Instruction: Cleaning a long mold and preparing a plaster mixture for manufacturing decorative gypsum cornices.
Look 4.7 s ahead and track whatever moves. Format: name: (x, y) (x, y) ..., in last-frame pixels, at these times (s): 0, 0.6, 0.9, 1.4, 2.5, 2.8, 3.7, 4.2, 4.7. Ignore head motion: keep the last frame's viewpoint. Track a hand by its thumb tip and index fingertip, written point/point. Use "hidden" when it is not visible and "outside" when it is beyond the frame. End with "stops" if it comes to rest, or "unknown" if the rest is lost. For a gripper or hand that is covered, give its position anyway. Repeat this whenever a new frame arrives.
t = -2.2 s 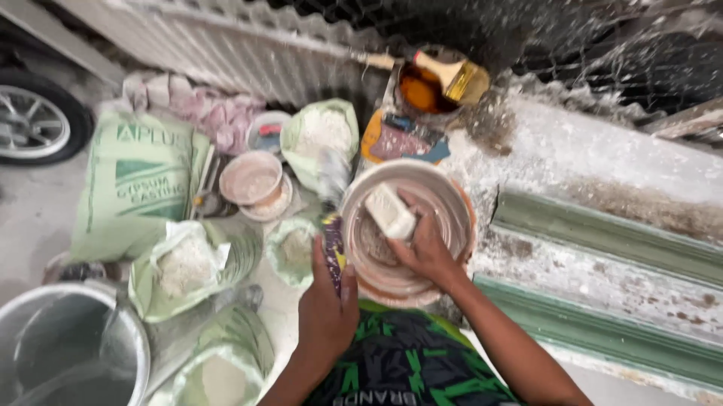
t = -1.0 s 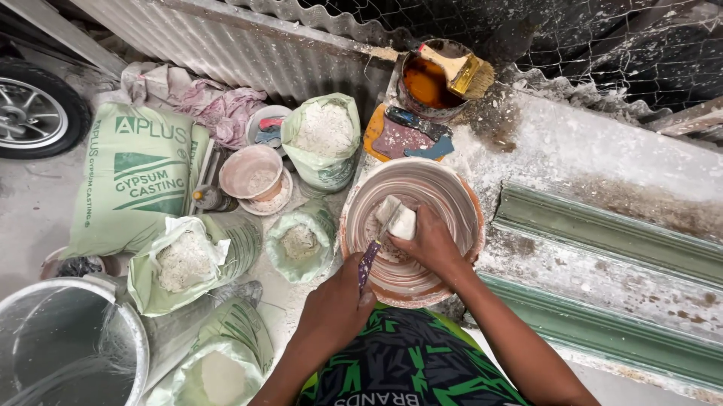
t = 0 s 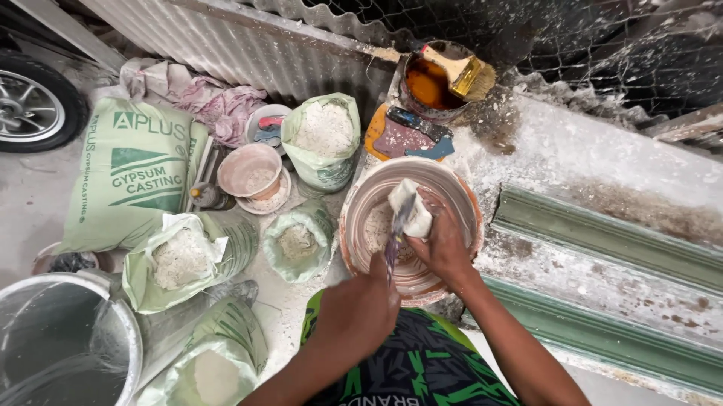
white plastic scoop container: (411, 209) (421, 205) (406, 210) (420, 205) (421, 211) (418, 215) (414, 189) (429, 187) (428, 191)
purple-handled putty knife: (394, 237) (404, 248) (380, 219) (413, 229) (400, 233) (377, 237) (412, 260) (411, 242) (405, 228)
left hand: (393, 288)/(376, 257) (404, 299)/(382, 258) (392, 260)/(356, 231) (415, 279)/(395, 243) (408, 274)/(380, 240) (387, 269)/(364, 246) (424, 318)/(408, 276) (416, 285)/(405, 252) (416, 264)/(401, 231)
right hand: (407, 234)/(424, 198) (413, 231)/(437, 193) (402, 238)/(416, 191) (416, 225)/(428, 197) (418, 239)/(437, 198) (423, 235)/(436, 197) (426, 209)/(434, 188) (424, 215)/(440, 196) (424, 214)/(443, 196)

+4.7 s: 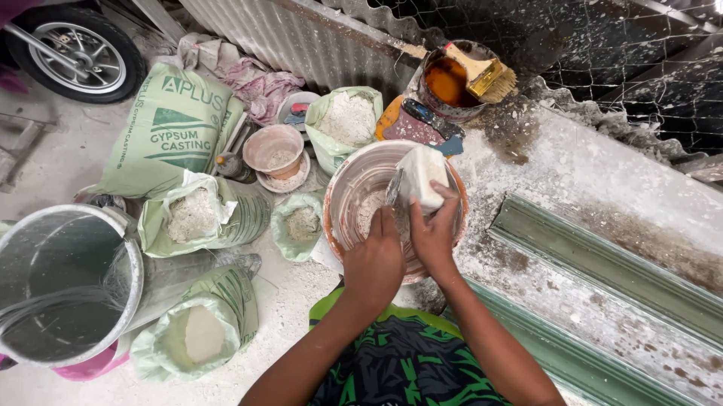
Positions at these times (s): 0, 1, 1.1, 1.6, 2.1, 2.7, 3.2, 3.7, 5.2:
white plastic scoop container: (423, 177) (414, 182) (414, 181) (419, 179) (408, 191) (411, 181) (421, 186) (420, 194) (428, 201)
purple-handled putty knife: (389, 205) (399, 223) (401, 219) (404, 215) (381, 194) (410, 231) (391, 207) (391, 206) (354, 183)
left hand: (393, 242)/(385, 208) (397, 269)/(394, 233) (399, 263)/(396, 229) (398, 260)/(400, 223) (387, 249)/(380, 208) (400, 261)/(389, 226) (394, 243)/(380, 211) (385, 228)/(376, 201) (356, 207)/(352, 189)
right hand: (414, 199)/(436, 184) (419, 205)/(433, 185) (421, 203)/(434, 185) (424, 200)/(439, 184) (406, 214)/(422, 196) (441, 191)/(440, 181) (436, 203)/(446, 192) (446, 201)/(444, 193) (427, 228)/(455, 196)

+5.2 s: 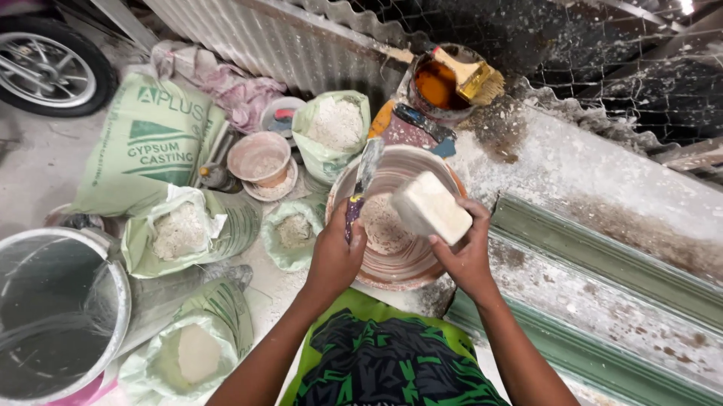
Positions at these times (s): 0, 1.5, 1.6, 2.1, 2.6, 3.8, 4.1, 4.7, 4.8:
white plastic scoop container: (432, 209) (392, 216) (394, 209) (418, 174) (426, 189) (415, 194) (403, 199) (407, 192) (407, 189)
purple-handled putty knife: (357, 195) (375, 175) (373, 172) (392, 214) (392, 218) (394, 217) (369, 197) (383, 161) (384, 156)
left hand: (361, 219)/(355, 201) (380, 193)/(370, 178) (377, 193)/(366, 175) (364, 266)/(379, 222) (380, 256)/(384, 221) (376, 269)/(383, 227) (367, 226)/(359, 187) (402, 209)/(376, 159) (404, 211)/(376, 150)
right hand: (432, 235)/(458, 202) (389, 227)/(385, 218) (394, 222)/(389, 212) (408, 205)/(411, 177) (410, 215)/(421, 195) (409, 224)/(413, 203) (391, 219)/(407, 204) (412, 263)/(405, 209) (429, 254)/(418, 225)

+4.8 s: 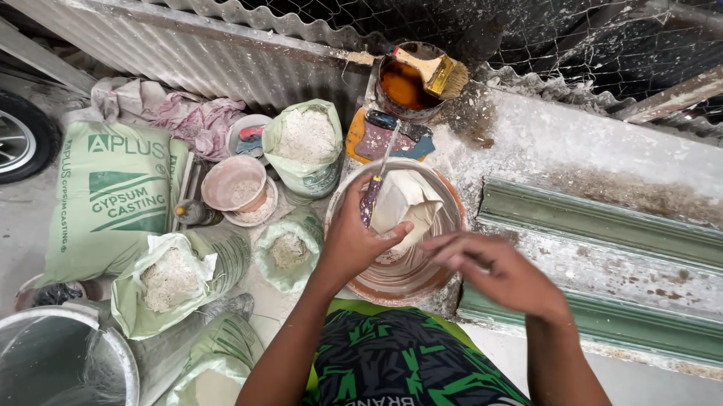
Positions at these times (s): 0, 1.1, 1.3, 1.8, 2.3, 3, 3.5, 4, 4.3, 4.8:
white plastic scoop container: (407, 206) (430, 168) (434, 165) (435, 166) (414, 173) (395, 181) (420, 185) (438, 170) (428, 170) (413, 172)
purple-handled putty knife: (377, 178) (396, 237) (408, 227) (419, 220) (397, 207) (388, 210) (404, 223) (383, 246) (412, 226) (398, 210)
left hand: (410, 230)/(368, 173) (392, 260)/(387, 235) (407, 249)/(405, 233) (419, 236)/(407, 220) (380, 233)/(379, 215) (372, 238)/(370, 218) (404, 245)/(409, 240) (379, 267)/(371, 251) (412, 246)/(401, 227) (381, 236)/(380, 214)
right hand: (444, 267)/(427, 241) (478, 158)/(435, 142) (481, 163)/(440, 144) (477, 160)/(435, 145) (447, 155)/(413, 154) (410, 169)/(411, 169) (468, 166)/(412, 143) (491, 148)/(435, 141) (478, 149)/(424, 143) (453, 144)/(408, 149)

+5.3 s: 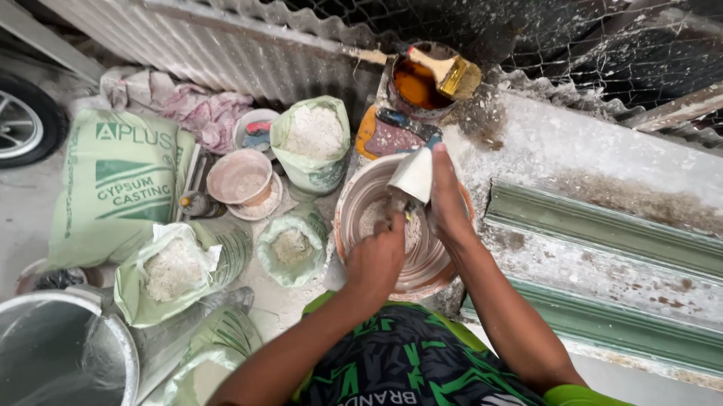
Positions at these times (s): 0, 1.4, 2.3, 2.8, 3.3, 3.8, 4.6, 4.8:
white plastic scoop container: (413, 176) (436, 169) (413, 186) (409, 179) (405, 177) (419, 180) (410, 175) (414, 171)
purple-handled putty knife: (407, 213) (427, 225) (403, 222) (404, 219) (388, 216) (396, 229) (399, 213) (410, 226)
left hand: (393, 237)/(390, 216) (432, 245)/(420, 240) (385, 242)/(386, 223) (386, 240)/(385, 227) (389, 237)/(383, 238) (400, 251)/(390, 244) (382, 241)/(381, 219) (405, 245)/(394, 230)
right hand: (442, 153)/(415, 163) (491, 153)/(425, 141) (448, 155)/(412, 160) (434, 145)/(407, 160) (453, 179)/(417, 174) (457, 180)/(426, 152) (438, 157)/(405, 159) (452, 154)/(411, 152)

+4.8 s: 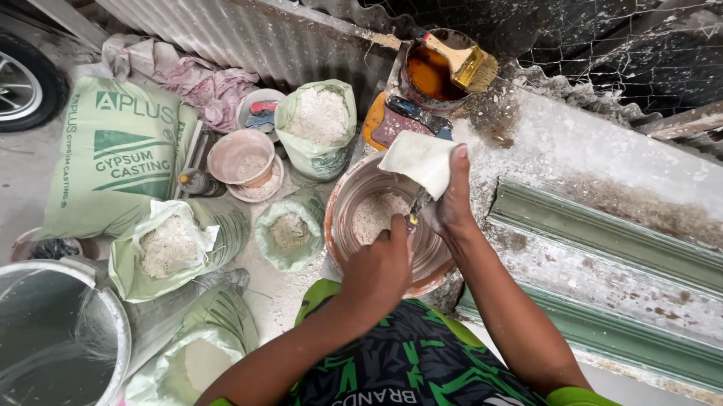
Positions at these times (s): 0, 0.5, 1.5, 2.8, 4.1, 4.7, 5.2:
white plastic scoop container: (420, 162) (407, 168) (408, 150) (431, 150) (417, 138) (434, 170) (407, 190)
purple-handled putty knife: (412, 219) (381, 198) (379, 196) (414, 202) (393, 186) (327, 216) (329, 228)
left hand: (406, 238)/(396, 221) (357, 217)/(361, 199) (361, 215)/(358, 203) (395, 230)/(393, 213) (391, 210)/(379, 197) (337, 241)/(331, 228) (356, 260)/(347, 236)
right hand: (462, 147)/(418, 142) (419, 143)/(406, 151) (453, 142)/(434, 147) (463, 148)/(432, 137) (451, 137)/(424, 127) (473, 169)/(466, 141) (404, 227)/(439, 164)

